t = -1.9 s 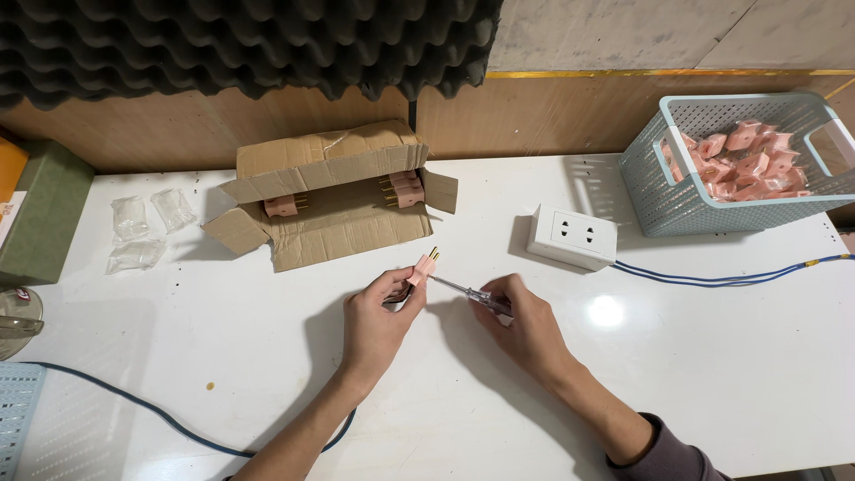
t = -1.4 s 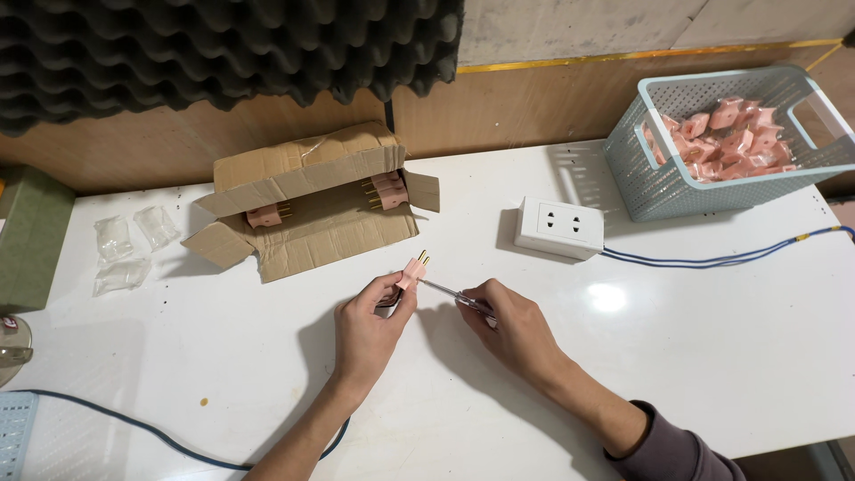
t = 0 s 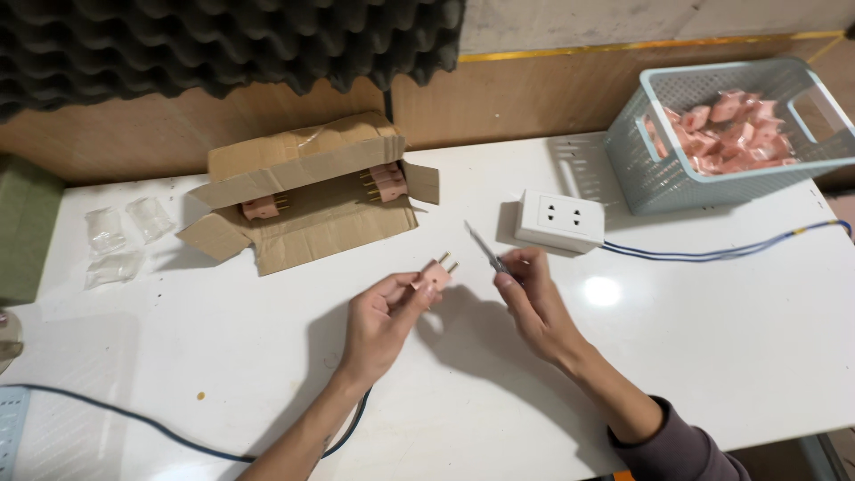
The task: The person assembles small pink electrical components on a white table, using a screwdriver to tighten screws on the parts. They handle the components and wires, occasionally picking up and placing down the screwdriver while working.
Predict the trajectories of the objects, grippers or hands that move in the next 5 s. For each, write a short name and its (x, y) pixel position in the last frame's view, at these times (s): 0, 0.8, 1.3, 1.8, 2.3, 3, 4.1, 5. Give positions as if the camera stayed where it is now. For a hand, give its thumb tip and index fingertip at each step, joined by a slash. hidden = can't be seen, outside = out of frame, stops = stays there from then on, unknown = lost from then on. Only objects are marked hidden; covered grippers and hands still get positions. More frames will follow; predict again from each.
pink two-pin plug with dark cord: (434, 277) (418, 263) stops
clear-handled screwdriver: (490, 257) (468, 292) stops
left hand: (432, 290)/(434, 282) (415, 281)/(412, 266) (414, 283)/(409, 271) stops
right hand: (499, 277)/(498, 264) (480, 301)/(472, 292) (475, 301)/(469, 295) (470, 299)/(474, 295) (471, 304)/(472, 293) (469, 301)/(469, 308) (479, 303)/(470, 299) (469, 308)/(474, 301)

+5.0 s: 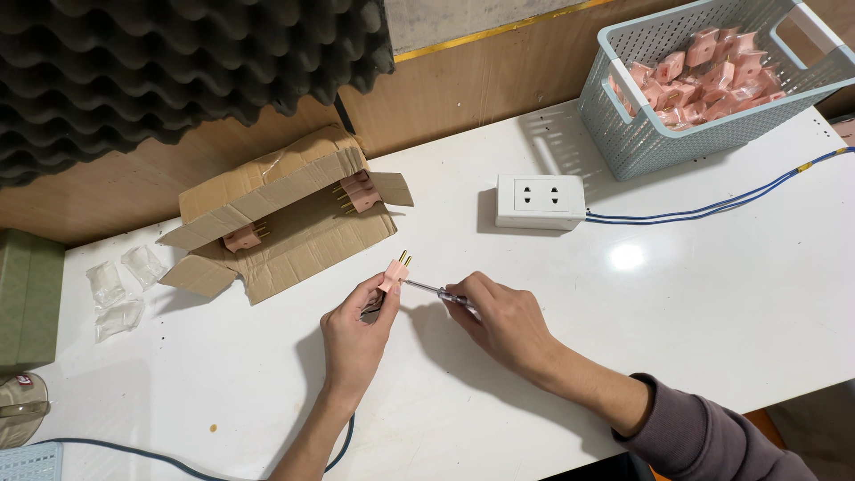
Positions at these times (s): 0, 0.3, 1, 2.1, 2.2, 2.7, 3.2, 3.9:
right hand: (452, 305)/(454, 297) (444, 302)/(452, 293) (446, 299)/(449, 294) (450, 301)/(453, 293) (450, 302)/(451, 293) (447, 299)/(447, 292) (454, 290)/(438, 304) (436, 310)/(438, 309)

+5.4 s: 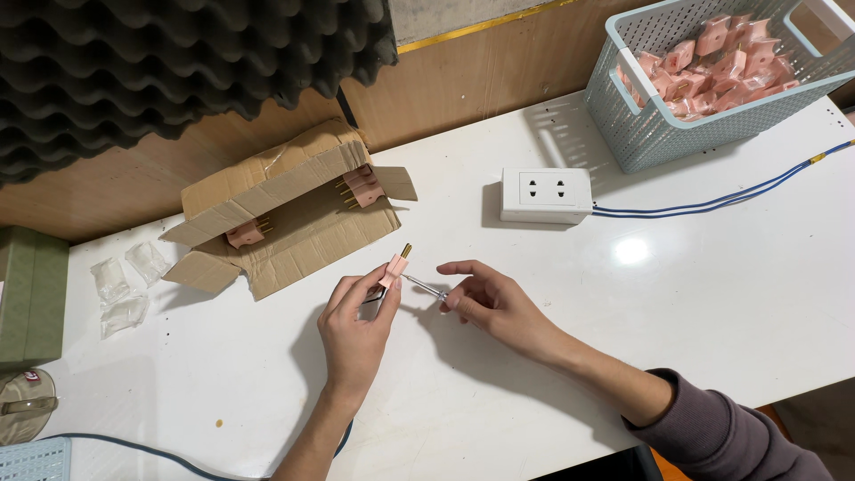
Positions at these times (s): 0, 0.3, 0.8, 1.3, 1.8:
right hand: (448, 300)/(439, 273) (451, 303)/(441, 278) (455, 295)/(454, 285) (451, 298)/(450, 285) (450, 303)/(456, 277)

